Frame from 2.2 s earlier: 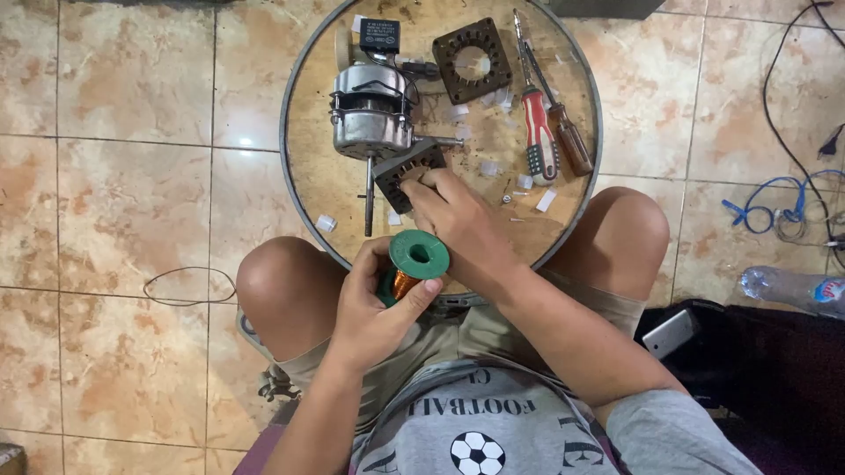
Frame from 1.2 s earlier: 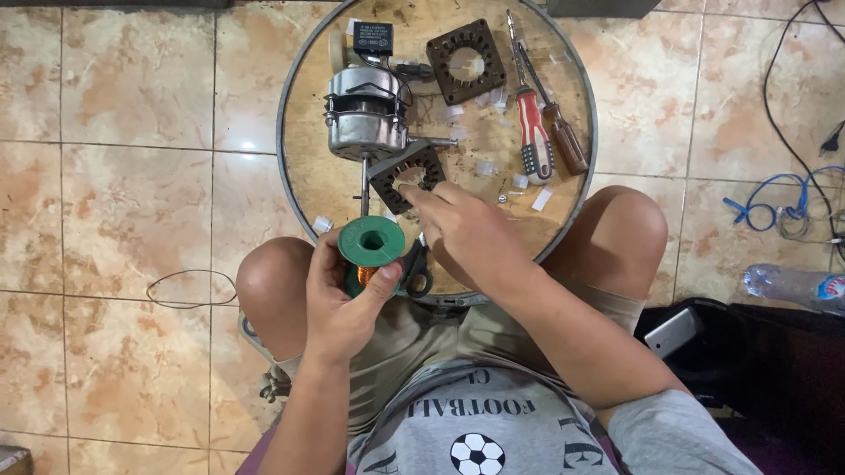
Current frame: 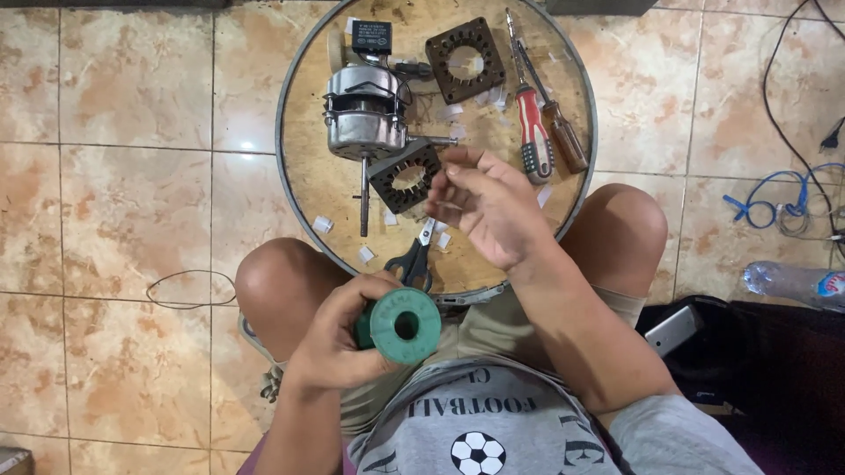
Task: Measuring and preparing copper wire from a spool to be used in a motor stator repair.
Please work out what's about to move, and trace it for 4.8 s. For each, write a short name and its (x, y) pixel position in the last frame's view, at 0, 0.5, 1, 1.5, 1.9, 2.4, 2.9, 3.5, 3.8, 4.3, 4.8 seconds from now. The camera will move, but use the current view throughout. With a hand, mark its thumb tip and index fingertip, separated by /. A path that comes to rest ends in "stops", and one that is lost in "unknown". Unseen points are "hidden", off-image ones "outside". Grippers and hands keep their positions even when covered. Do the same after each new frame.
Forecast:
green spool of copper wire: (399, 326) (393, 314) (391, 314) (372, 308) (374, 300) (338, 294) (341, 293) (328, 285) (320, 273) (376, 292) (364, 299)
left hand: (412, 358)/(402, 308) (405, 347)/(398, 295) (406, 347)/(397, 297) (387, 343)/(378, 295) (390, 330)/(375, 290) (366, 320)/(340, 279) (371, 317)/(345, 276) (356, 304)/(329, 266) (356, 287)/(325, 262) (397, 311)/(370, 278) (379, 319)/(347, 290)
right hand: (453, 168)/(448, 154) (418, 206)/(406, 188) (410, 204)/(406, 177) (440, 196)/(423, 182) (417, 205)/(398, 179) (457, 167)/(449, 151) (423, 219)/(413, 182) (497, 180)/(484, 162) (496, 197)/(488, 181) (485, 253)/(504, 219) (414, 338)/(412, 335)

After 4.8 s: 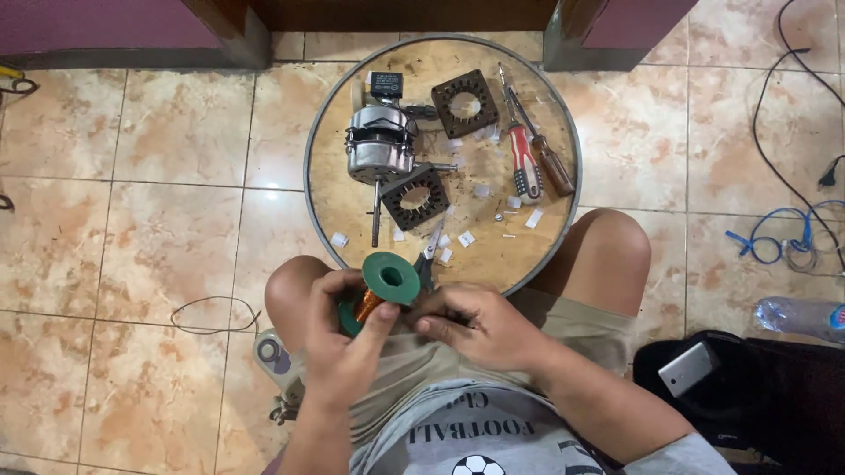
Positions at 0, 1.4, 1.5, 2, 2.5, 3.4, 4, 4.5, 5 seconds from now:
green spool of copper wire: (379, 290) (373, 248) (379, 253) (407, 266) (411, 260) (418, 280) (417, 276) (399, 268) (404, 270)
left hand: (391, 309)/(364, 282) (392, 260)/(349, 260) (395, 262)/(354, 254) (384, 264)/(419, 259) (431, 274)/(418, 259) (433, 302)/(428, 279) (438, 293)/(428, 274) (421, 284)/(397, 253) (424, 287)/(402, 257)
right hand: (422, 328)/(420, 326) (407, 280)/(412, 274) (413, 279)/(419, 272) (420, 215)/(422, 217) (422, 193)/(413, 184) (427, 219)/(414, 212) (419, 215)/(416, 198) (428, 217)/(415, 206) (426, 214)/(421, 205)

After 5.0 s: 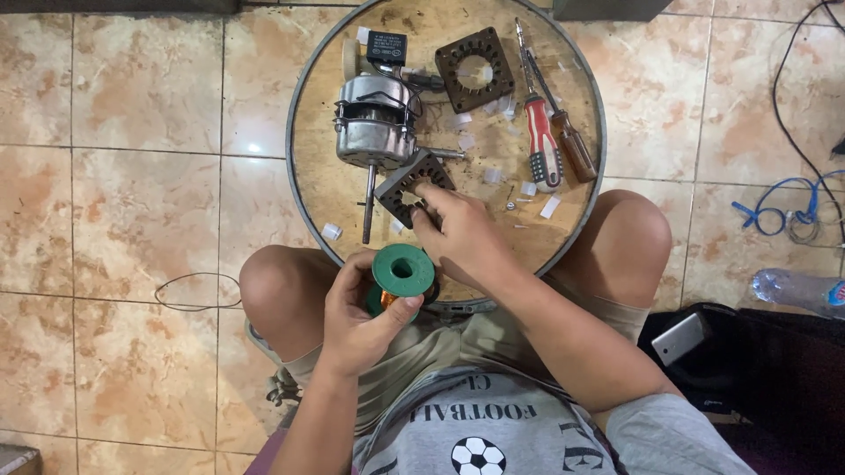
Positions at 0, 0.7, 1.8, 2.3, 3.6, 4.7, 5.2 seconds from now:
green spool of copper wire: (400, 280) (375, 292) (366, 268) (402, 278) (412, 256) (410, 270) (423, 265)
dark square stator core: (415, 187) (415, 187) (415, 187) (394, 181) (444, 164) (446, 171) (446, 171)
left hand: (423, 298)/(398, 264) (387, 314)/(364, 263) (368, 279)/(353, 253) (390, 288)/(404, 258) (398, 264)/(416, 235) (411, 277)/(411, 255) (428, 271)/(424, 252)
right hand: (422, 212)/(415, 200) (473, 213)/(461, 200) (422, 231)/(409, 219) (402, 185)/(401, 135) (463, 169)/(481, 172) (460, 181)/(486, 143) (456, 188)/(451, 168)

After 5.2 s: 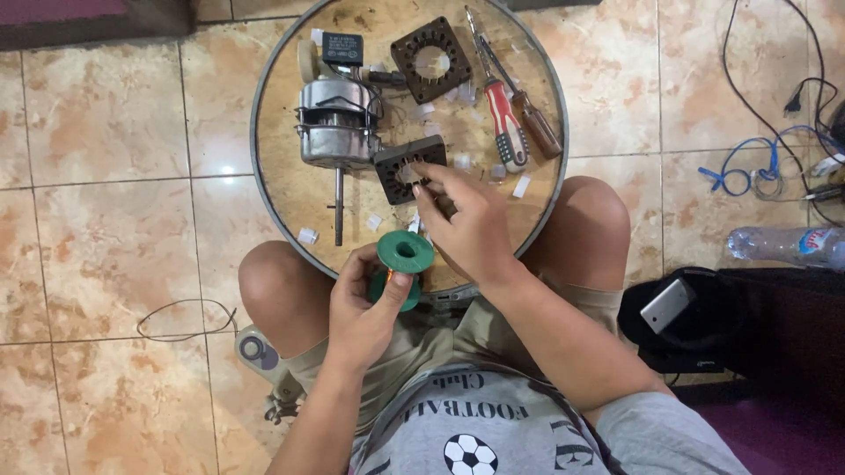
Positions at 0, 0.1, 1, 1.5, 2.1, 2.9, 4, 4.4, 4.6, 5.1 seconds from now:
green spool of copper wire: (401, 267) (405, 263) (408, 259) (399, 274) (374, 265) (369, 262) (365, 259) (363, 262) stops
dark square stator core: (412, 170) (412, 170) (417, 173) (419, 173) (419, 173) (419, 173) (427, 173) (427, 176) (426, 174) (398, 181)
left hand: (406, 272)/(402, 253) (413, 269)/(406, 250) (420, 264)/(408, 249) (405, 280)/(406, 259) (367, 271)/(376, 253) (360, 269)/(366, 250) (355, 264)/(361, 247) (354, 267)/(359, 249) stops
right hand: (424, 186)/(417, 167) (424, 184)/(414, 171) (429, 189)/(420, 171) (464, 179)/(464, 158) (441, 191)/(422, 168) (469, 186)/(460, 161) (443, 192)/(434, 170) (444, 175)/(463, 133) (438, 169)/(452, 132) (413, 174)/(429, 143)

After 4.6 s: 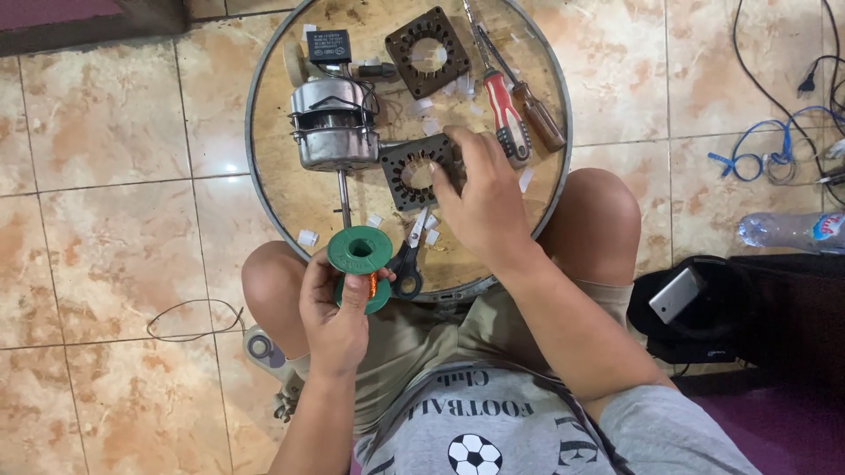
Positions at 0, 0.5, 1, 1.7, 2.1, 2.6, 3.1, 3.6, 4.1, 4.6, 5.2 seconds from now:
green spool of copper wire: (360, 265) (359, 268) (359, 268) (357, 266) (369, 265) (367, 265) (362, 265) (335, 259) (332, 278) (353, 234) (392, 267)
dark square stator core: (421, 173) (393, 181) (391, 171) stops
left hand: (354, 272)/(354, 253) (352, 275)/(355, 254) (353, 276)/(356, 255) (351, 274)/(353, 253) (366, 272)/(371, 252) (361, 273)/(361, 251) (356, 273)/(357, 252) (334, 270)/(328, 244) (351, 293)/(316, 267) (364, 224)/(351, 214) (414, 284)/(390, 254)
right hand: (433, 167)/(447, 129) (407, 173)/(422, 141) (404, 164)/(419, 132) (467, 155)/(454, 135) (411, 192)/(395, 171) (421, 216)/(401, 181) (413, 222)/(391, 194) (472, 231)/(460, 209) (415, 315)/(411, 309) (399, 250)/(387, 242) (412, 209)/(419, 211)

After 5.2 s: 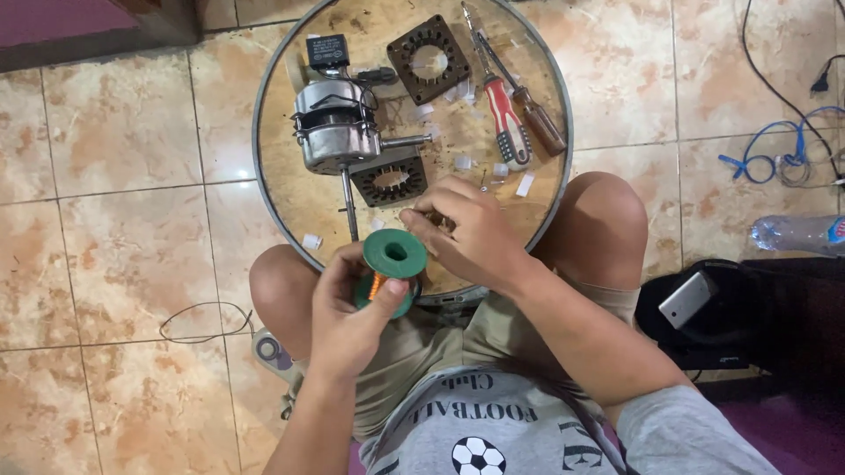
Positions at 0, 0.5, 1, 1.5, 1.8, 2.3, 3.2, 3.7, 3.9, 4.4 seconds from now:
green spool of copper wire: (389, 268) (385, 268) (383, 266) (389, 259) (389, 258) (379, 262) (370, 263) (363, 261) stops
left hand: (410, 285)/(388, 255) (400, 272)/(396, 257) (401, 271)/(395, 257) (414, 265)/(397, 249) (410, 262)/(393, 248) (400, 267)/(386, 254) (391, 267)/(379, 254) (384, 264)/(374, 250) stops
right hand: (408, 210)/(415, 212) (400, 204)/(391, 179) (407, 204)/(397, 183) (417, 196)/(390, 168) (417, 192)/(394, 170) (449, 190)/(439, 155) (414, 196)/(413, 175) (407, 194)/(386, 169) (403, 202)/(385, 171) (412, 199)/(390, 173)

